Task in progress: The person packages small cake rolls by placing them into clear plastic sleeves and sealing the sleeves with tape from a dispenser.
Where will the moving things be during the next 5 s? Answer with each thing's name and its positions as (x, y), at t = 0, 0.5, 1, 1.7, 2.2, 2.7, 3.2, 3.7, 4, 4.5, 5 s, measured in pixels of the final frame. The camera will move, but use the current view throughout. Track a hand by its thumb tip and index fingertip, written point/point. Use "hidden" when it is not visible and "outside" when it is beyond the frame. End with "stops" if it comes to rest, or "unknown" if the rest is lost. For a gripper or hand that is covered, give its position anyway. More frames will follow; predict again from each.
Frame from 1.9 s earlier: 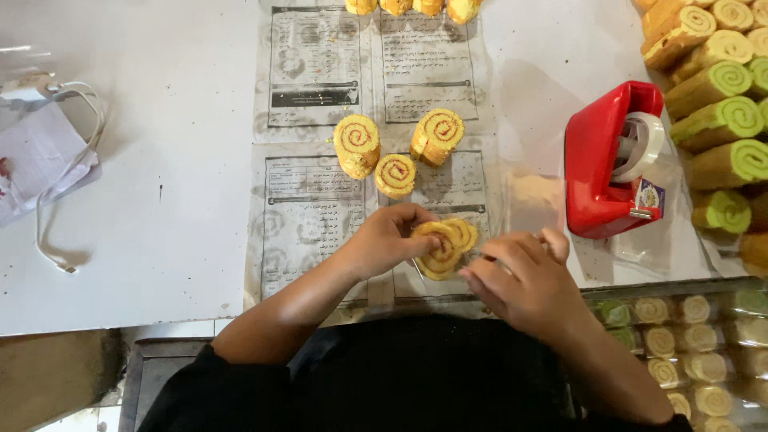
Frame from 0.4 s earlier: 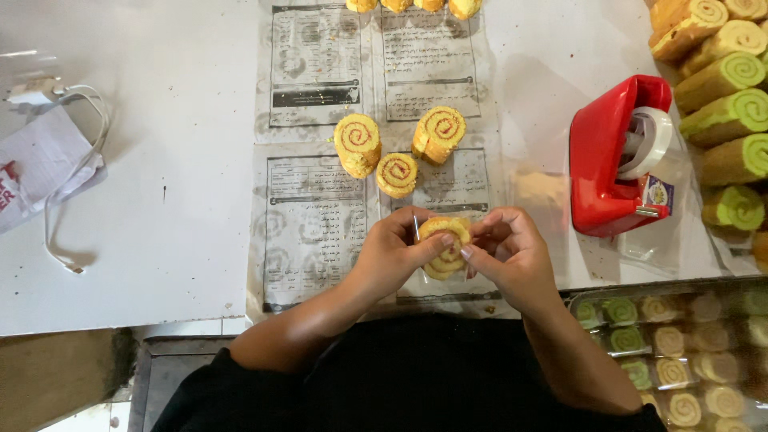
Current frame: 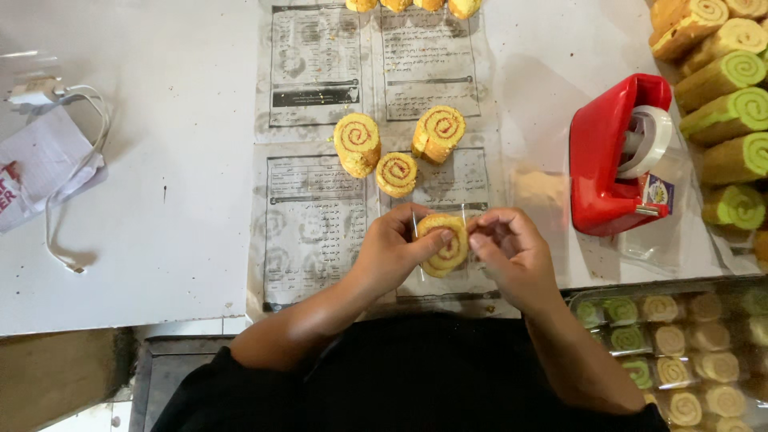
yellow cake roll slice: (442, 244) (437, 243) (435, 245) (431, 241) (433, 227) (465, 229) (456, 238) (467, 193) stops
clear plastic sleeve: (443, 241) (441, 239) (441, 242) (434, 237) (438, 238) (465, 224) (456, 236) (467, 193) stops
clear plastic sleeve: hidden hidden hidden hidden hidden hidden hidden hidden (531, 211) (397, 201) (317, 236)
left hand: (453, 238)/(442, 222) (447, 235)/(436, 221) (446, 236)/(434, 222) (446, 233)/(438, 217) (447, 219)/(439, 204) (442, 230)/(435, 235) (448, 254)/(427, 245) (455, 205)/(429, 218) (443, 210)/(429, 208) (384, 200)/(386, 196) (322, 212)/(320, 190)
right hand: (473, 238)/(482, 225) (483, 236)/(477, 233) (462, 260)/(460, 195) (448, 247)/(462, 198) (456, 219)/(452, 220) (478, 211)/(486, 186) (464, 242)/(477, 218) (508, 193)/(523, 190) (532, 203)/(539, 203) (417, 192)/(408, 181) (381, 196)/(397, 153)

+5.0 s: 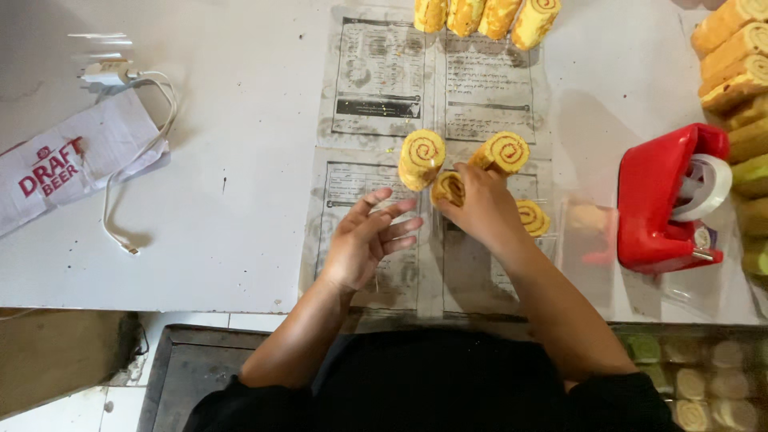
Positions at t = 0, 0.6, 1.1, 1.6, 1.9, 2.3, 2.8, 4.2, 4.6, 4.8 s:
yellow cake roll slice: (450, 190) (443, 202) (458, 215) (466, 235) (479, 248) (480, 250) (483, 243) (510, 242) (528, 243) (539, 249)
clear plastic sleeve: (379, 240) (384, 239) (450, 211) (476, 241) (486, 257) (489, 263) (489, 246) (507, 238) (528, 242) (539, 247)
left hand: (388, 218)/(387, 196) (389, 219)/(396, 188) (425, 228)/(434, 193) (443, 234)/(449, 207) (459, 240)/(468, 219) (464, 235)/(469, 217) (470, 240)/(469, 210) (479, 235)/(487, 202) (512, 239)/(497, 244) (526, 241)/(510, 249)
right hand: (439, 208)/(457, 169) (435, 213)/(453, 178) (443, 230)/(483, 186) (500, 215)/(499, 196) (502, 216)/(497, 206) (505, 258)/(489, 251) (487, 265)/(514, 245) (532, 239)/(545, 251) (544, 242)/(570, 238) (552, 249)/(585, 236)

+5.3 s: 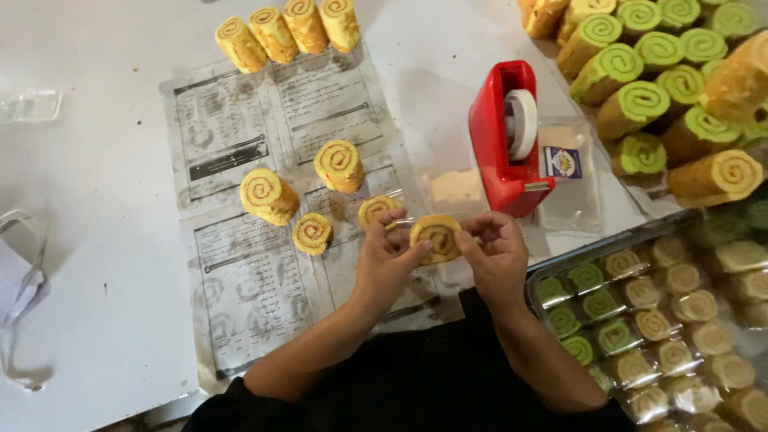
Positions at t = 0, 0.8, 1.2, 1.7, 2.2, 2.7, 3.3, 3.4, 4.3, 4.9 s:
yellow cake roll slice: (436, 238) (439, 239) (427, 254) (392, 266) (377, 292) (371, 216) stops
yellow cake roll slice: (312, 232) (312, 232) (312, 232) (312, 232) (312, 232) (312, 232) (312, 232) (312, 232) (302, 237) (292, 254)
clear plastic sleeve: (433, 236) (440, 239) (425, 253) (383, 268) (368, 290) (367, 217) stops
clear plastic sleeve: hidden hidden hidden hidden hidden hidden (451, 223) (451, 223) (217, 257) (259, 275)
left hand: (428, 244)/(403, 215) (432, 245)/(411, 212) (418, 258)/(403, 217) (392, 273)/(380, 232) (366, 298)/(368, 253) (350, 230)/(349, 209) (343, 234)/(339, 217) (345, 234)/(342, 217) (222, 263)/(228, 258) (262, 274)/(256, 241)
right hand: (457, 231)/(478, 219) (534, 215)/(539, 224) (463, 268)/(470, 262) (404, 255)/(423, 257) (394, 284)/(392, 279) (396, 211)/(409, 180) (447, 214)/(462, 208) (446, 212)/(460, 212) (306, 265)/(299, 222) (283, 289)/(301, 222)

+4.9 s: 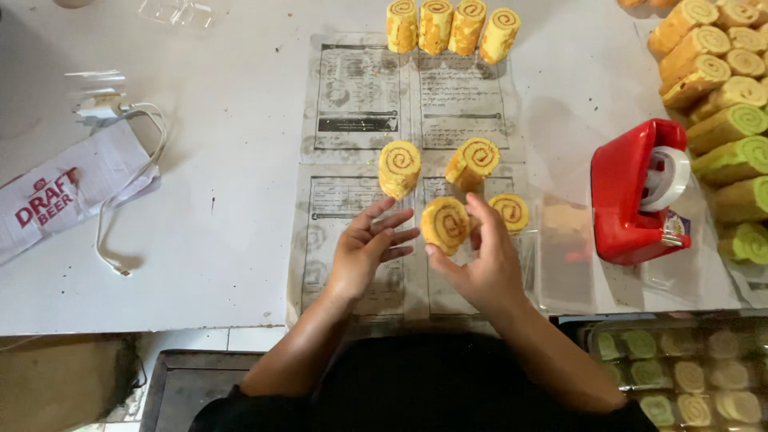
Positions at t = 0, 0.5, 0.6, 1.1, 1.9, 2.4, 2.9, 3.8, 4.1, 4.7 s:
yellow cake roll slice: (445, 223) (437, 229) (449, 244) (463, 252) (459, 244) (460, 242) (479, 249) (515, 253) (542, 257) (569, 265)
clear plastic sleeve: (386, 234) (436, 237) (457, 251) (472, 269) (474, 248) (478, 246) (481, 245) (515, 251) (543, 253) (572, 263)
left hand: (391, 233)/(393, 201) (420, 237)/(423, 212) (429, 246)/(439, 222) (435, 238)/(448, 226) (455, 251)/(452, 221) (453, 249)/(452, 220) (463, 245)/(467, 228) (493, 245)/(485, 254) (526, 254)/(509, 245) (555, 255)/(541, 261)
right hand: (429, 252)/(472, 196) (446, 262)/(484, 197) (485, 217)/(476, 202) (485, 260)/(466, 249) (469, 264)/(490, 254) (486, 278)/(492, 277) (494, 249)/(506, 253) (530, 250)/(561, 246) (560, 256)/(588, 256) (595, 264)/(599, 276)

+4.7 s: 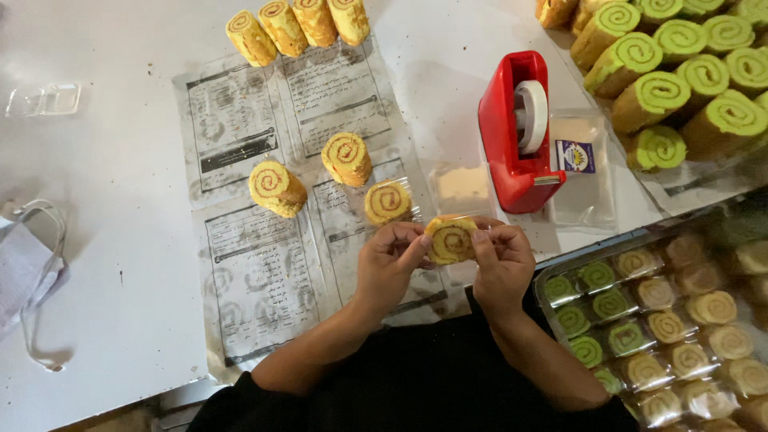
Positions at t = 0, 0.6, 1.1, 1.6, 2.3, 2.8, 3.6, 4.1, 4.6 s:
yellow cake roll slice: (451, 239) (460, 232) (454, 232) (436, 245) (379, 270) (370, 231) (380, 199) (405, 176) (420, 132)
clear plastic sleeve: (454, 236) (458, 231) (454, 231) (436, 245) (376, 271) (373, 232) (380, 200) (404, 177) (420, 133)
left hand: (428, 236)/(422, 244) (448, 233)/(423, 211) (440, 233)/(416, 211) (425, 244)/(405, 211) (371, 275)/(363, 226) (345, 238)/(337, 217) (367, 215)/(359, 204) (392, 195)/(381, 180) (410, 149)/(394, 143)
right hand: (478, 230)/(487, 240) (502, 214)/(522, 214) (546, 174)/(543, 183) (490, 254)/(496, 253) (389, 262)/(410, 259) (403, 228)/(400, 208) (392, 201)/(406, 188) (425, 179)/(432, 163) (453, 147)/(466, 142)

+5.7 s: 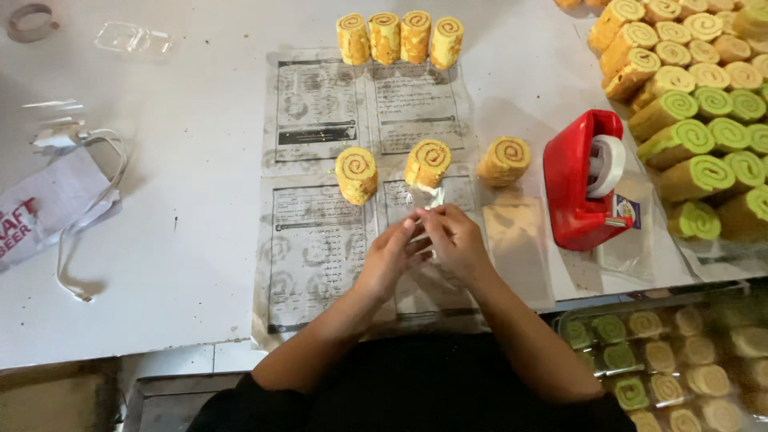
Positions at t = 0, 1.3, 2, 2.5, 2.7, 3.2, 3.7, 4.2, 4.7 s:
yellow cake roll slice: (430, 157) (414, 222) (433, 251) (432, 244) (433, 244) (426, 237) (442, 243) (457, 236) (467, 240)
clear plastic sleeve: (426, 204) (411, 233) (438, 255) (444, 247) (443, 245) (437, 241) (443, 243) (457, 236) (468, 241)
left hand: (411, 221)/(422, 216) (398, 228)/(398, 204) (399, 239)/(428, 223) (419, 239)/(419, 217) (424, 242)/(422, 215) (418, 240)/(413, 209) (437, 248)/(435, 219) (441, 239)/(432, 240) (449, 233)/(441, 244)
right hand: (423, 215)/(416, 220) (400, 252)/(430, 209) (454, 247)/(445, 239) (439, 273)/(462, 244) (433, 264)/(461, 241) (449, 277)/(451, 272) (455, 242)/(460, 246) (469, 238)/(489, 238) (484, 237)/(513, 226)

